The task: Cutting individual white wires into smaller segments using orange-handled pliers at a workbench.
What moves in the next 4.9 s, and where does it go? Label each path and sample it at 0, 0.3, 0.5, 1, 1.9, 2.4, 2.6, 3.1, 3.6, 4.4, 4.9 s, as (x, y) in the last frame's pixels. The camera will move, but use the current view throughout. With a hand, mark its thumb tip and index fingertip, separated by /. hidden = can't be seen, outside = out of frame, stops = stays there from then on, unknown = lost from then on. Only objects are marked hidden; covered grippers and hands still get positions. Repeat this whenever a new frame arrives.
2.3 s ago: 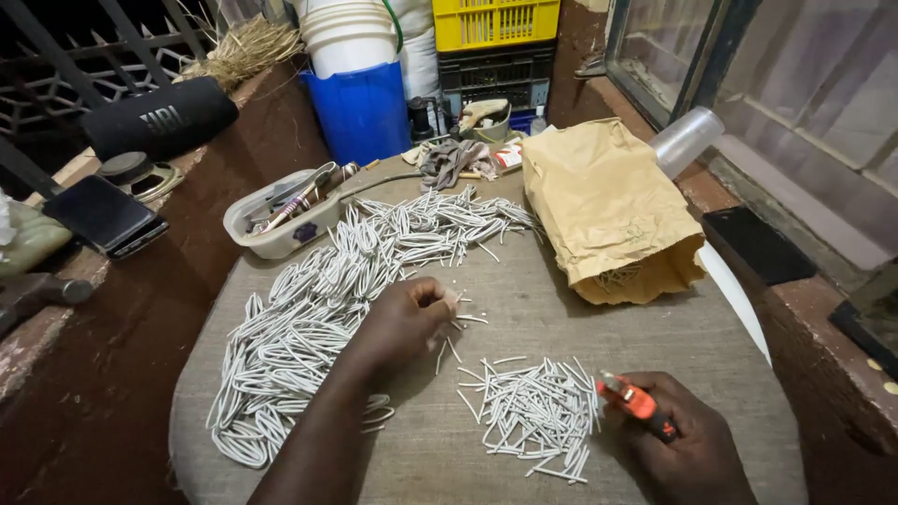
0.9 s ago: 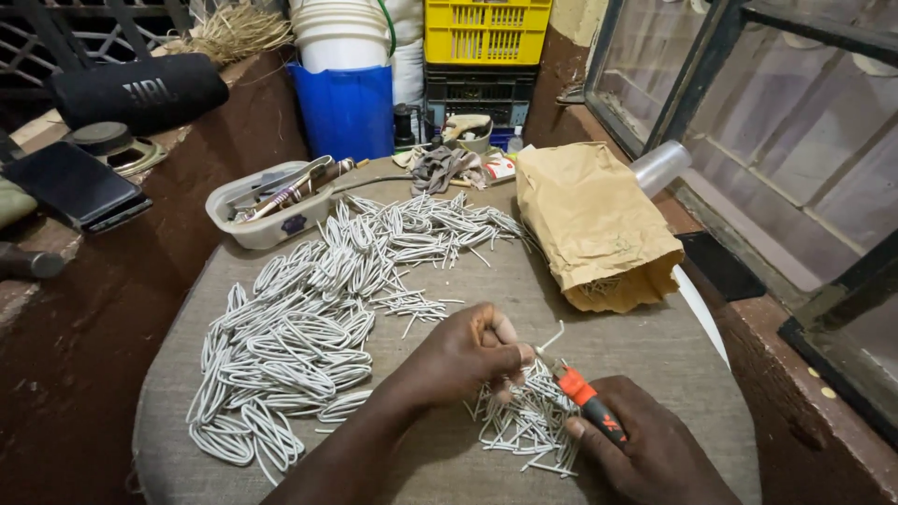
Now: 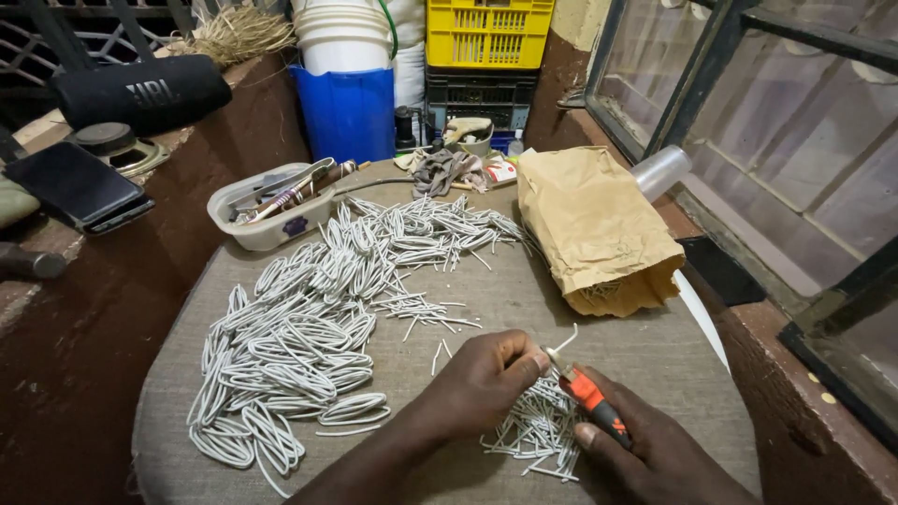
orange-handled pliers: (588, 394) (598, 400) (608, 406) (598, 419) (578, 381) (575, 382) (577, 384) (589, 399) (591, 402) (587, 414) (566, 385)
bent white wire piece: (560, 346) (572, 354) (579, 368) hidden hidden hidden hidden hidden hidden hidden hidden
short white wire piece: hidden hidden hidden hidden (542, 341) (551, 346) (551, 346) (565, 356) (563, 368) hidden hidden
short white wire piece: hidden hidden hidden hidden hidden hidden hidden hidden hidden (445, 288) (537, 344)
left hand: (547, 357)/(530, 382) (556, 367)/(539, 390) (564, 375)/(541, 400) (471, 325)/(469, 362) (520, 365)/(529, 368) (528, 366)/(529, 372) (528, 366)/(532, 372) (550, 377)/(541, 404) (544, 386)/(532, 411) (427, 302)/(444, 323) (515, 366)/(521, 367)
right hand: (577, 429)/(562, 370) (582, 429)/(581, 429) (600, 424)/(604, 413) (597, 446)/(584, 420) (588, 414)/(573, 377) (573, 417)/(570, 368) (574, 420)/(570, 369) (574, 432)/(578, 401) (592, 429)/(596, 400) (597, 453)/(585, 388) (570, 423)/(574, 366)

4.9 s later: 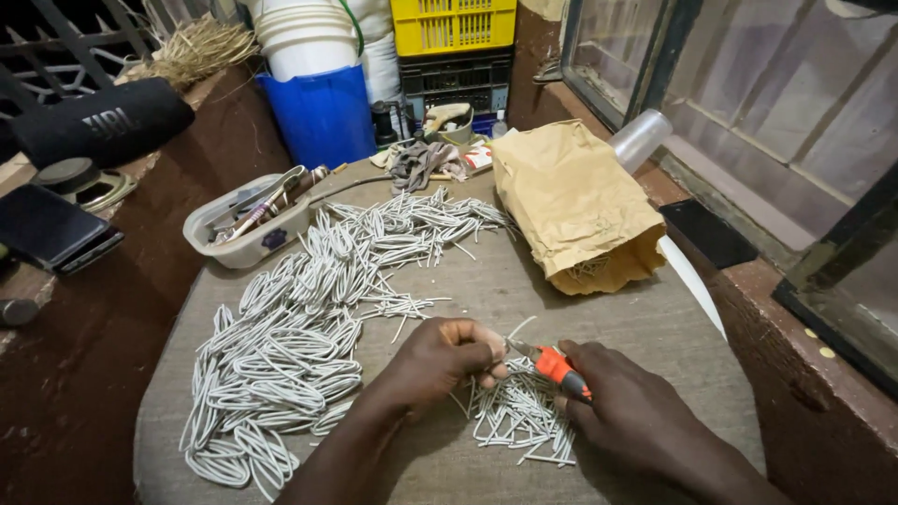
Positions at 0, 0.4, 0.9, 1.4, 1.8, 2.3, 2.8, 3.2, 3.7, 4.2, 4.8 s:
orange-handled pliers: (553, 366) (551, 372) (583, 384) (572, 391) (578, 398) (578, 402) (574, 365) (561, 368) (579, 378) (577, 374) (578, 402)
short white wire piece: (515, 330) (519, 335) (549, 354) hidden hidden hidden hidden hidden hidden hidden hidden
short white wire piece: hidden hidden hidden hidden hidden hidden (507, 313) (529, 330) (550, 341) (547, 342) hidden
left hand: (496, 354)/(501, 354) (501, 359)/(506, 362) (532, 371)/(528, 381) (387, 317)/(405, 294) (357, 315)/(379, 325) (378, 308)/(382, 320) (486, 341)/(488, 335) (508, 355)/(511, 353) (525, 364)/(530, 371) (514, 388)/(515, 406) (359, 296)/(374, 323)
right hand: (559, 403)/(560, 346) (547, 406)/(550, 385) (585, 407)/(587, 387) (581, 427)/(569, 370) (594, 436)/(563, 379) (599, 442)/(560, 386) (583, 402)/(570, 370) (560, 403)/(553, 356) (575, 408)/(569, 377) (574, 399)/(585, 385) (580, 438)/(556, 392)

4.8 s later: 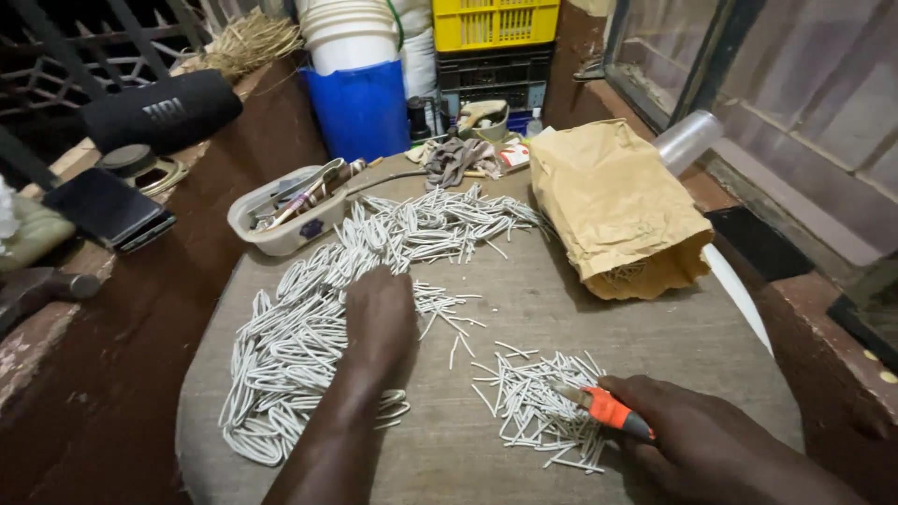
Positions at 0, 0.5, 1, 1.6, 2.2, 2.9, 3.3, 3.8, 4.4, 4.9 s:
orange-handled pliers: (608, 408) (598, 378) (590, 383) (608, 397) (606, 409) (622, 411) (609, 377) (590, 378) (610, 388) (618, 410)
short white wire piece: hidden (542, 326) (561, 342) (581, 359) hidden hidden hidden hidden hidden hidden
short white wire piece: hidden hidden hidden hidden hidden hidden (548, 327) (566, 339) (591, 354) hidden
left hand: (391, 288)/(405, 316) (519, 352)/(524, 362) (531, 368)/(539, 371) (553, 386)/(556, 389) (421, 308)/(441, 294) (450, 303)/(445, 332) (526, 337)/(529, 336) (547, 353)/(538, 343) (567, 366)/(552, 358) (542, 381)/(543, 383)
right hand: (609, 445)/(585, 397) (618, 412)/(597, 377) (585, 417)/(583, 399) (610, 424)/(606, 403) (611, 441)/(597, 380) (630, 448)/(591, 388) (618, 415)/(601, 365) (585, 411)/(583, 369) (615, 418)/(605, 385) (604, 439)/(587, 417)

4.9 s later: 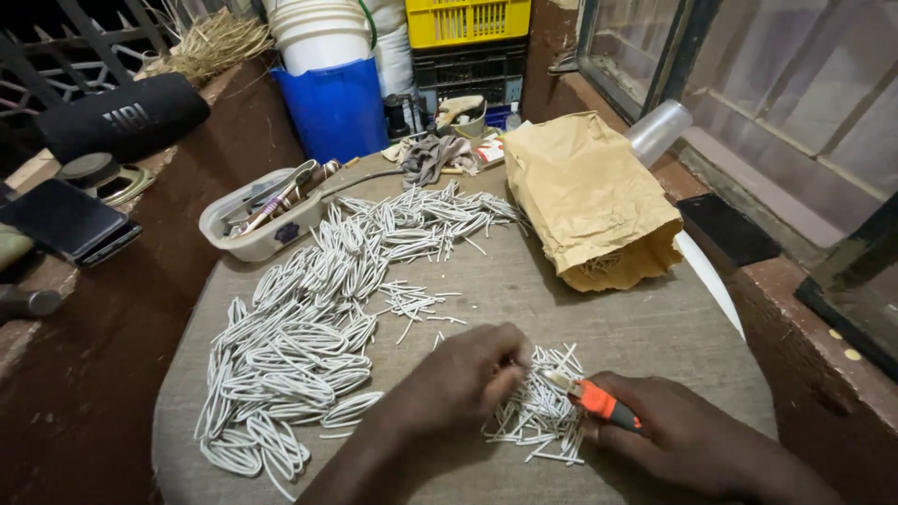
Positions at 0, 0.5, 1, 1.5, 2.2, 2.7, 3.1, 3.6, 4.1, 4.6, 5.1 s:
orange-handled pliers: (596, 400) (586, 403) (592, 392) (581, 378) (578, 368) (589, 366) (587, 374) (592, 396) (589, 400) (576, 364) (569, 366)
short white wire piece: hidden hidden (448, 282) (506, 325) (552, 333) (562, 324) (565, 335) hidden hidden hidden hidden
left hand: (518, 376)/(519, 378) (431, 291)/(433, 309) (449, 291)/(448, 293) (497, 331)/(525, 308) (537, 343)/(532, 299) (548, 347)/(564, 368) (551, 360)/(544, 364) (467, 330)/(469, 301) (410, 292)/(421, 313) (509, 347)/(519, 348) (513, 351)/(521, 355)
right hand: (583, 429)/(567, 408) (618, 438)/(572, 377) (604, 426)/(572, 372) (591, 410)/(570, 358) (588, 404)/(576, 351) (580, 393)/(582, 371) (580, 400)/(583, 384) (598, 428)/(579, 376) (588, 435)/(578, 367) (582, 390)/(575, 340) (571, 393)/(558, 361)

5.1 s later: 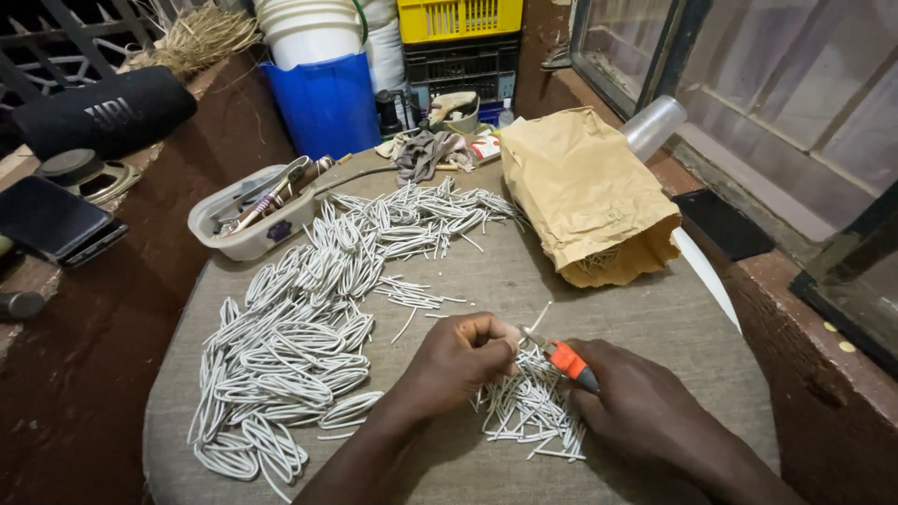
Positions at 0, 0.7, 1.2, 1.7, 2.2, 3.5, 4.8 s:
orange-handled pliers: (567, 361) (584, 371) (592, 394) (599, 403) (602, 401) (576, 370) (587, 389)
short white wire piece: (536, 323) (554, 337) hidden hidden hidden hidden hidden
left hand: (512, 346)/(520, 350) (537, 362)/(518, 377) (407, 311)/(424, 295) (381, 298)/(405, 311) (390, 303)/(402, 322) (527, 353)/(527, 366) (405, 301)/(431, 281)
right hand: (570, 388)/(556, 356) (584, 399)/(593, 383) (597, 424)/(580, 368) (631, 440)/(589, 369) (627, 438)/(578, 374) (572, 398)/(567, 342) (592, 412)/(582, 347)

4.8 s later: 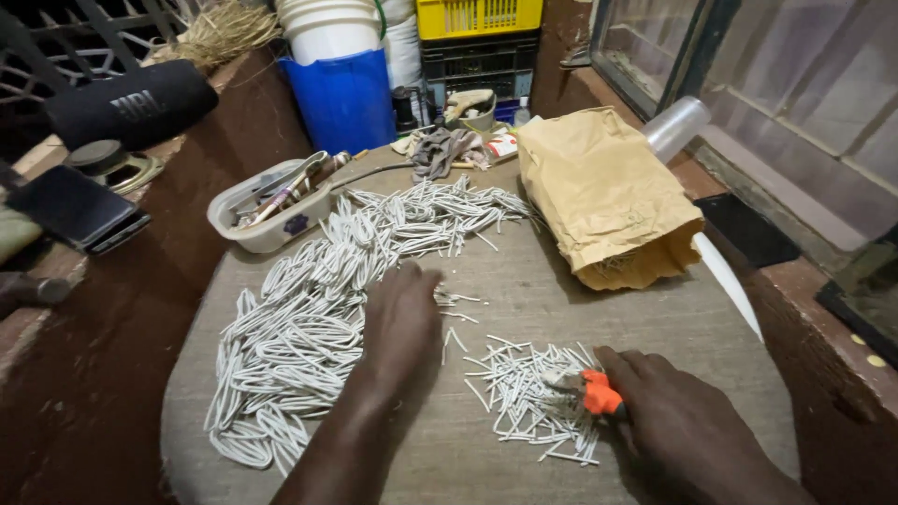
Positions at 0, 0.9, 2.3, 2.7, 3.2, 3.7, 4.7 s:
orange-handled pliers: (600, 394) (587, 367) (603, 380) (604, 385) (604, 406) (605, 399) (584, 377)
short white wire piece: hidden (532, 315) (579, 352) hidden hidden hidden hidden
short white wire piece: hidden hidden hidden hidden hidden (438, 273) (562, 341)
left hand: (420, 299)/(446, 279) (523, 330)/(525, 333) (557, 362)/(559, 369) (512, 359)/(508, 392) (415, 287)/(422, 284) (436, 272)/(434, 285) (540, 364)/(537, 367)
right hand: (605, 417)/(597, 351) (608, 405)/(598, 335) (612, 407)/(609, 390) (620, 418)/(595, 364) (615, 437)/(594, 376) (604, 429)/(604, 359) (590, 407)/(587, 382)

